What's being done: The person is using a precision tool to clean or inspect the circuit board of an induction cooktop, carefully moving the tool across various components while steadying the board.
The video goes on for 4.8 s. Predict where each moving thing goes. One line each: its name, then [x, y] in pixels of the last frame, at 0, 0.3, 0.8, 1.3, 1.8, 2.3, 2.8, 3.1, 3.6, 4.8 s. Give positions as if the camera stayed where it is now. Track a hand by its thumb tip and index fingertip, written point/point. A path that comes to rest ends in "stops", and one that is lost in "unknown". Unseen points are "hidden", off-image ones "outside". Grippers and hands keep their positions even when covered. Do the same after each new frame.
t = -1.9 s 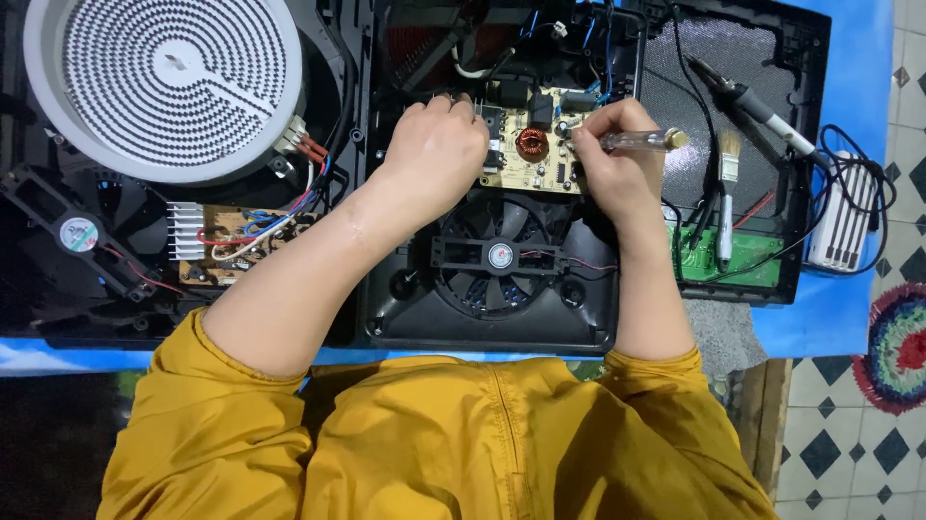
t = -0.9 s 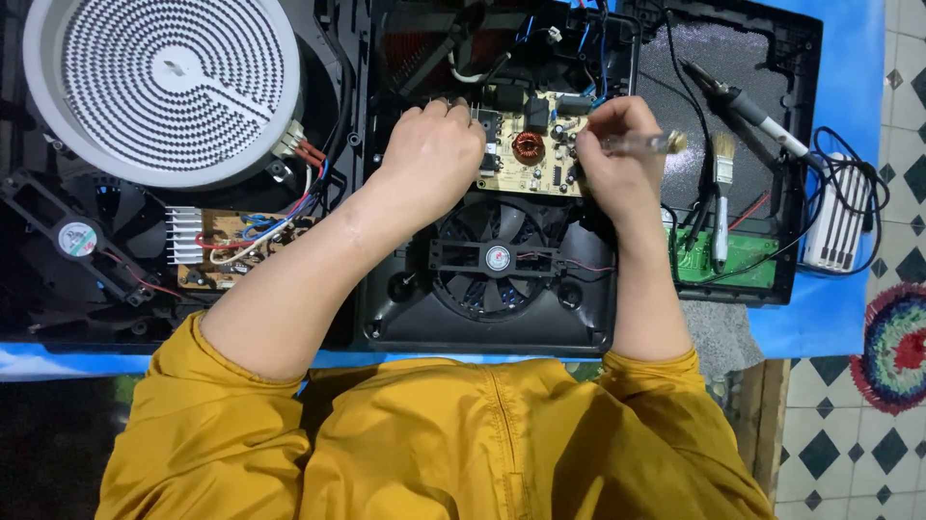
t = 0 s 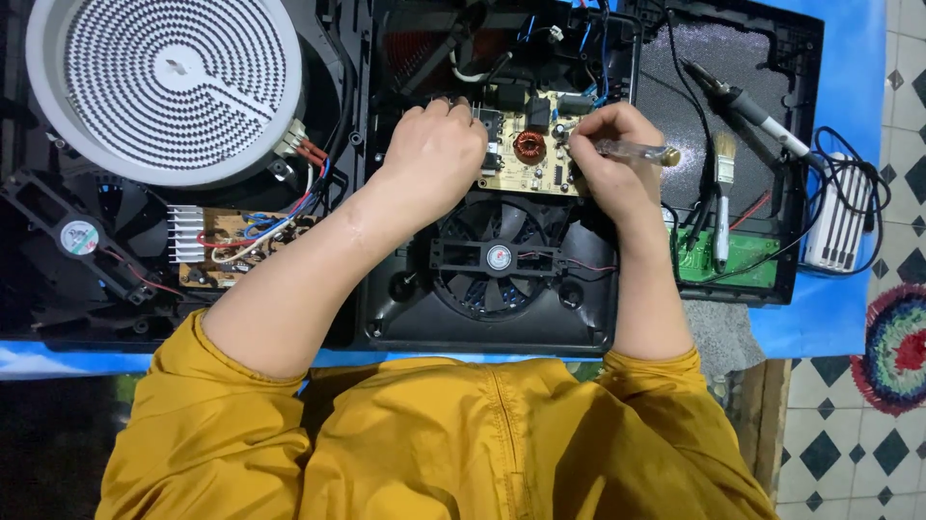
left hand: [465, 157]/[463, 133] [467, 155]/[464, 132] [470, 170]/[474, 117] stops

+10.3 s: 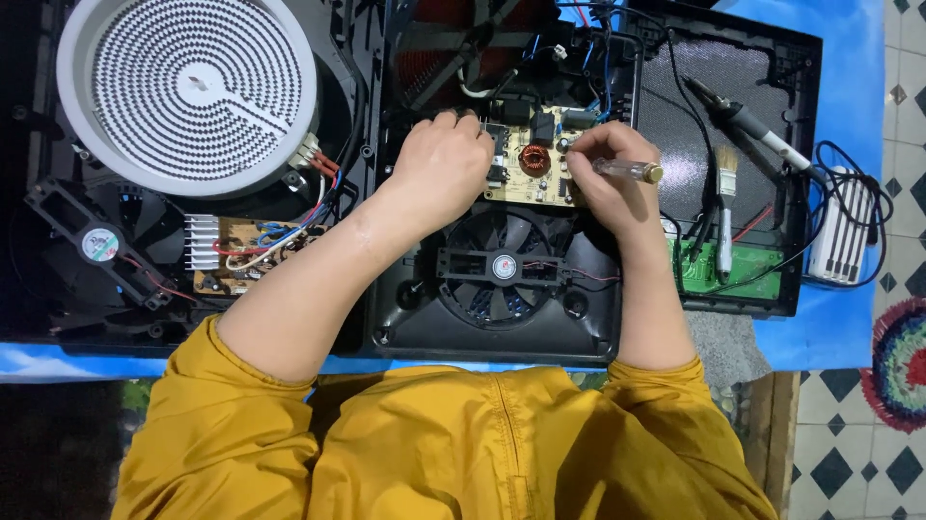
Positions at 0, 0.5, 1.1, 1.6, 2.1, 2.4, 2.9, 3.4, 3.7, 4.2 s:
clear-handled tester screwdriver with brass cap: [611, 168] [613, 168] [618, 163] [616, 166] [616, 147] [623, 140] stops
right hand: [572, 155]/[573, 151] [575, 154]/[575, 150] [576, 154]/[576, 148] [577, 153]/[575, 147] [567, 146]/[579, 136] [577, 139]/[584, 133] stops

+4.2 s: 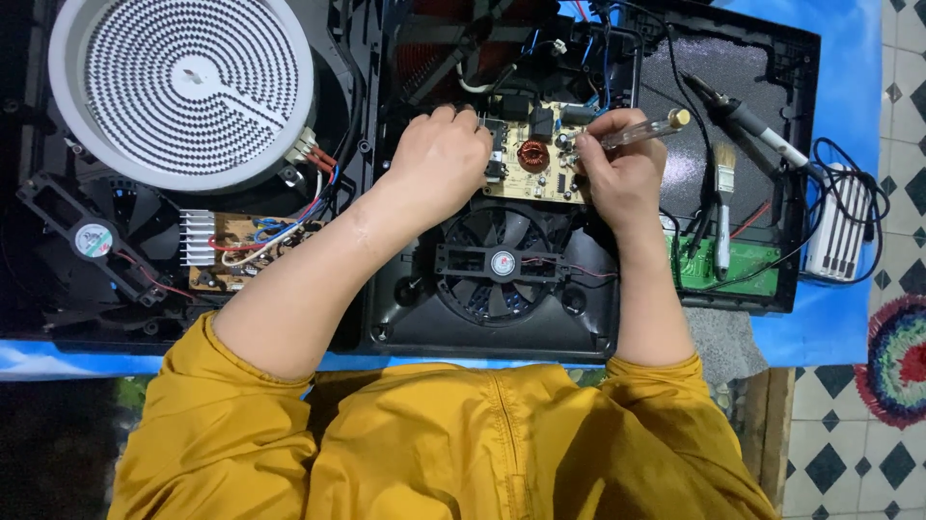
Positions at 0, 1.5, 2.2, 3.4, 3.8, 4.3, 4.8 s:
left hand: [473, 178]/[478, 130] [486, 148]/[474, 145] [482, 161]/[477, 136] [475, 177]/[478, 128] stops

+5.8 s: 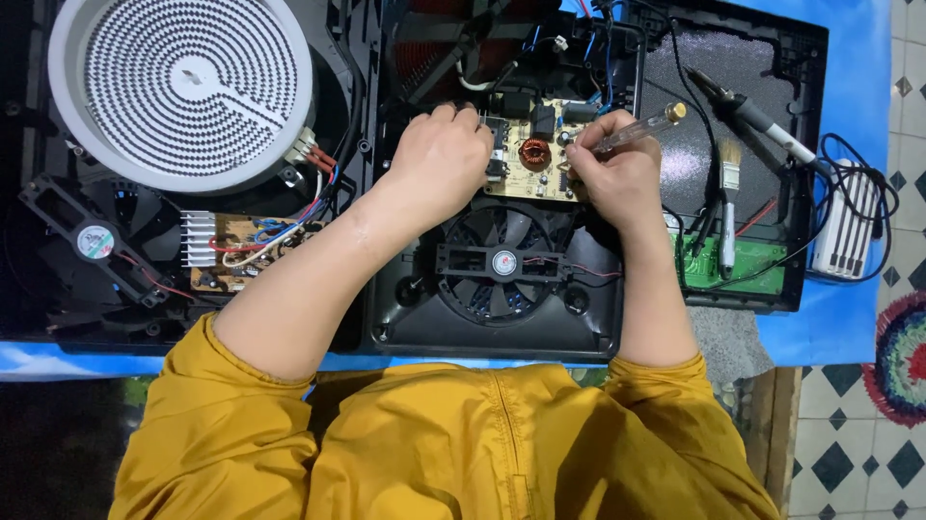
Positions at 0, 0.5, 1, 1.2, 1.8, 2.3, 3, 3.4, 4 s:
left hand: [475, 178]/[479, 128] [474, 174]/[478, 129] [473, 175]/[477, 130] [473, 166]/[477, 133] stops

